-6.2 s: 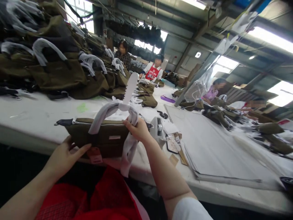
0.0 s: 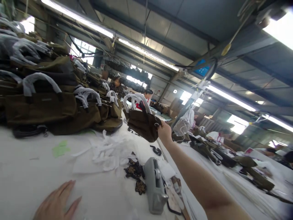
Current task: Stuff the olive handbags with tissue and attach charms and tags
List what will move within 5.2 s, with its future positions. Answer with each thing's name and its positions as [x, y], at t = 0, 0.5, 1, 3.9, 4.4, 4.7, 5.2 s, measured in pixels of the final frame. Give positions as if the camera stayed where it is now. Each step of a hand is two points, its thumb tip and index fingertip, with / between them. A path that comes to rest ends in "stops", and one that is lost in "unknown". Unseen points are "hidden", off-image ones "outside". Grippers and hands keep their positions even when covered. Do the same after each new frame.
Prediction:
olive handbag with wrapped handles: [143, 123] [137, 120] stops

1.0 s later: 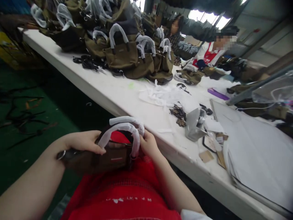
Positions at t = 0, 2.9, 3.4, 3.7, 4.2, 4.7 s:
olive handbag with wrapped handles: [101, 158] hidden hidden hidden [127, 140] [127, 140]
right hand: [136, 133]/[132, 134] [182, 132]/[184, 127] [180, 151]/[185, 146] [183, 148]/[182, 148] [214, 156]/[210, 157] [180, 162]/[178, 164]

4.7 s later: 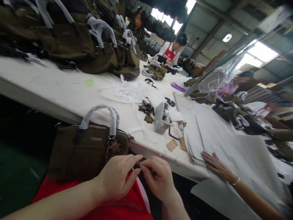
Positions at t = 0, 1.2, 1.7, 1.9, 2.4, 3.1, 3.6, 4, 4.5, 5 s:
gold charm with dark tassel: [114, 147] [107, 147] [105, 148] [105, 149] [106, 149] [109, 148] [106, 147] [104, 145] stops
left hand: [137, 170]/[142, 162] [113, 144]/[114, 144] [105, 144]/[106, 141] [104, 144]/[107, 140] [104, 145]/[107, 141] [102, 141]/[106, 136] [98, 143]/[100, 144] [102, 141]/[104, 137] [101, 143]/[104, 143] [102, 142]/[104, 143]
right hand: [142, 166]/[140, 169] [112, 149]/[110, 152] [119, 141]/[116, 142] [120, 141]/[118, 142] [116, 142]/[114, 144] [112, 141]/[110, 146] [105, 145]/[101, 139] [108, 140]/[105, 143] [106, 147]/[105, 150] [106, 145]/[105, 147]

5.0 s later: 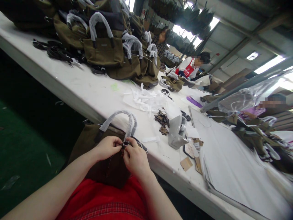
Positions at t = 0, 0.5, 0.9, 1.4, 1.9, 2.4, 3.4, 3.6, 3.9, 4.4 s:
olive handbag with wrapped handles: [103, 154] [103, 154] [103, 154] [103, 154] [103, 154] [103, 154] [114, 152] [113, 151] stops
left hand: [122, 147]/[123, 148] [124, 141]/[122, 144] [121, 136]/[120, 136] [126, 144]/[127, 146] [126, 142]/[125, 139] [124, 143]/[127, 137] [134, 136]/[130, 138] [137, 145]/[133, 146] [138, 145]/[134, 149] [137, 147]/[133, 150]
right hand: [126, 151]/[124, 152] [126, 148]/[124, 149] [130, 146]/[128, 142] [131, 144]/[128, 148] [128, 139]/[127, 144] [128, 140]/[126, 142] [143, 141]/[139, 144] [140, 146]/[138, 150] [137, 149]/[135, 154] [136, 150]/[134, 154]

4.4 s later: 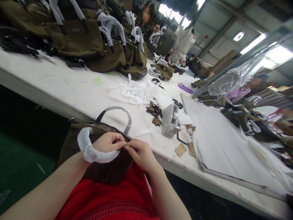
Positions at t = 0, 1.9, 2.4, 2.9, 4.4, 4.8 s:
olive handbag with wrapped handles: [97, 153] hidden hidden [58, 166] stops
gold charm with dark tassel: hidden [123, 151] [123, 151] hidden [114, 161] [121, 152]
small white tissue sheet: hidden [195, 119] [192, 118] [115, 169] [96, 192] [100, 185]
right hand: [126, 147]/[125, 151] [183, 124]/[179, 121] [201, 120]/[200, 120] [147, 167]/[136, 161] [111, 168]/[106, 162] [120, 163]/[116, 162]

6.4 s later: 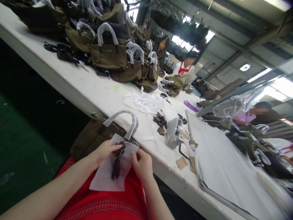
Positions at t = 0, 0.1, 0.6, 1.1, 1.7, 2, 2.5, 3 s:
gold charm with dark tassel: [119, 152] [120, 153] [110, 165] [97, 165] [99, 173] [100, 177] hidden hidden
small white tissue sheet: [112, 168] [110, 170] [107, 168] [97, 167] [104, 174] [102, 176] [100, 165] [109, 156]
left hand: [124, 146]/[125, 144] [125, 147]/[124, 144] [120, 146]/[119, 142] [115, 146]/[118, 145] [113, 148]/[116, 142] [114, 150]/[117, 147] [103, 156]/[107, 152] [108, 155]/[115, 143]
right hand: [132, 151]/[134, 160] [126, 147]/[126, 155] [122, 138]/[117, 141] [120, 138]/[118, 147] stops

